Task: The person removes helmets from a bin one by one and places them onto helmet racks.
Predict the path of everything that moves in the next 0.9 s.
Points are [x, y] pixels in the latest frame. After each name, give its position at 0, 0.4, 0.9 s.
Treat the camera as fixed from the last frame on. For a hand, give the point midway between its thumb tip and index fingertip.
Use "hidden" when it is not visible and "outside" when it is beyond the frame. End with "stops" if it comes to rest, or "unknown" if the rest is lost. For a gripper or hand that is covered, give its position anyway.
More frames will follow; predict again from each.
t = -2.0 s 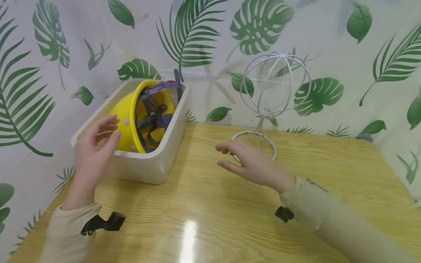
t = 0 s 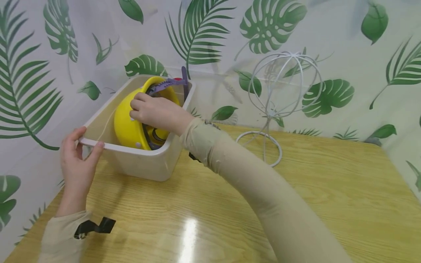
right hand: [150, 118] [156, 112] [164, 97]

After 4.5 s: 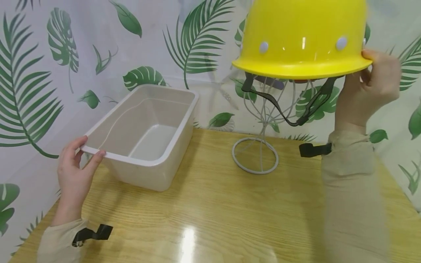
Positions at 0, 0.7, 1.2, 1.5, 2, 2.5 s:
yellow safety helmet: hidden [289, 62] [281, 77] [277, 79] [277, 85] [279, 85]

